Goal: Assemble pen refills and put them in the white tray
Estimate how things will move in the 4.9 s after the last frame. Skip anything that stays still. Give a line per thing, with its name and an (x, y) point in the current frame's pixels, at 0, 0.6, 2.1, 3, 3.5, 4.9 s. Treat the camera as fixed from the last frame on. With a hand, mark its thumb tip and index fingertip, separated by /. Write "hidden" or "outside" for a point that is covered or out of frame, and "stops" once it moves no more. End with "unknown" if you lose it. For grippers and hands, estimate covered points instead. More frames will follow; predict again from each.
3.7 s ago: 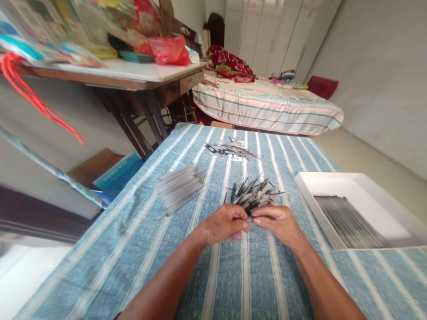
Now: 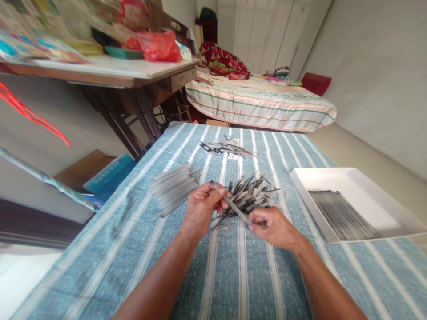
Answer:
translucent pen barrel with black tip: (231, 204) (231, 203) (350, 196) hidden hidden hidden
left hand: (226, 190)/(224, 193) (228, 190)/(225, 193) (215, 182)/(212, 181) (193, 180)/(189, 179) (187, 197)/(189, 199) (225, 215)/(226, 218)
right hand: (252, 228)/(253, 231) (245, 221)/(249, 226) (356, 203)/(357, 210) (358, 216)/(363, 225) unknown

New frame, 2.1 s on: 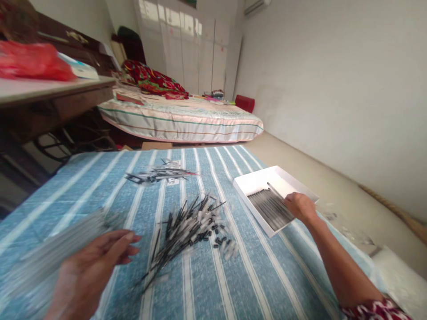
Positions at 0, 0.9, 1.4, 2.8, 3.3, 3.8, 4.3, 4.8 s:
translucent pen barrel with black tip: hidden hidden hidden (157, 271) (158, 274) (142, 262) (143, 255) (147, 254)
left hand: (136, 236)/(135, 234) (98, 246)/(95, 245) (96, 273)/(102, 274) (160, 274)/(163, 276) (162, 277)/(164, 280) (140, 246)/(133, 248) (138, 244)/(128, 252) (139, 243)/(130, 251)
right hand: (283, 200)/(286, 205) (288, 209)/(293, 215) unknown

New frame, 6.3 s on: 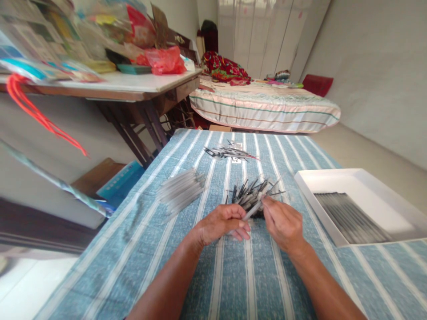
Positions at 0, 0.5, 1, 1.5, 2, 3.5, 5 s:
translucent pen barrel with black tip: (251, 212) (242, 202) (242, 203) (255, 215) (256, 217) (256, 219) (255, 214)
left hand: (249, 225)/(249, 224) (246, 214)/(247, 207) (244, 214)/(246, 209) (249, 229)/(252, 228) (248, 233)/(252, 231) (246, 237)/(248, 233) (243, 219)/(248, 220)
right hand: (268, 208)/(260, 202) (277, 201)/(273, 201) (266, 217)/(266, 222) (276, 209)/(275, 205) (273, 213)/(271, 213) (267, 209)/(273, 224) (263, 205)/(271, 223)

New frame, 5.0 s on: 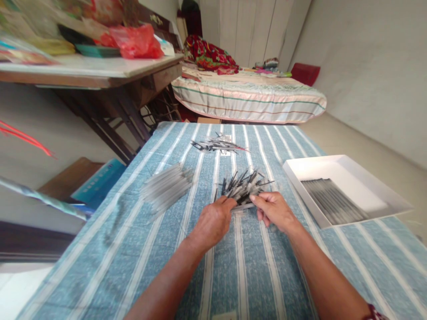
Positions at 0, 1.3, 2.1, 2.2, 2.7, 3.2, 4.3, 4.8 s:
translucent pen barrel with black tip: (243, 206) (216, 197) (217, 195) (217, 195) (220, 196) (221, 196) (338, 183) hidden
left hand: (231, 213)/(236, 213) (223, 201)/(219, 200) (222, 192)/(219, 188) (222, 191)/(218, 188) (225, 192)/(223, 189) (228, 193)/(222, 192) unknown
right hand: (251, 197)/(259, 214) (240, 214)/(240, 217) (230, 221)/(230, 222) (230, 220)/(229, 221) (231, 216)/(229, 217) (232, 215)/(232, 218) (349, 193)/(350, 201) (349, 198)/(351, 205)

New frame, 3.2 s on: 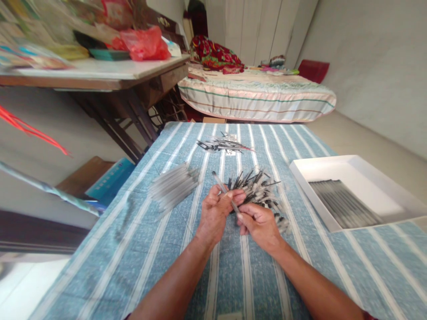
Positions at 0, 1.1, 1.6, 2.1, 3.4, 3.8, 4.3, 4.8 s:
translucent pen barrel with black tip: (228, 196) (350, 185) hidden hidden hidden hidden hidden hidden
translucent pen barrel with black tip: hidden hidden hidden hidden hidden hidden (221, 203) (238, 211)
right hand: (238, 214)/(238, 218) (362, 195)/(362, 203) (361, 200)/(364, 208) unknown

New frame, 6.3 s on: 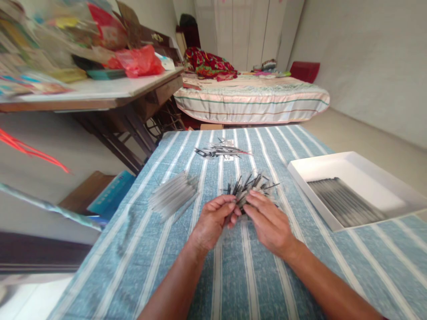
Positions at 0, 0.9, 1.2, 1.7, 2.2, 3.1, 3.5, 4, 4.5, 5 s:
translucent pen barrel with black tip: (237, 204) (240, 209) (239, 208) (240, 210) (243, 215) (243, 219) stops
left hand: (237, 206)/(238, 202) (241, 211)/(244, 206) (240, 210)/(242, 204) (241, 212)/(243, 206) (245, 219)/(249, 213) (248, 224)/(250, 221) (248, 225)/(250, 225) (248, 225)/(247, 222) (247, 228)/(246, 222) (248, 229)/(246, 223)
right hand: (253, 218)/(243, 210) (252, 212)/(254, 212) (253, 216)/(252, 221) (256, 219)/(255, 221) (251, 219)/(252, 217) (253, 221)/(251, 217) (251, 222)/(249, 222) (250, 223)/(248, 221) (250, 219)/(253, 228) (248, 218)/(256, 231)

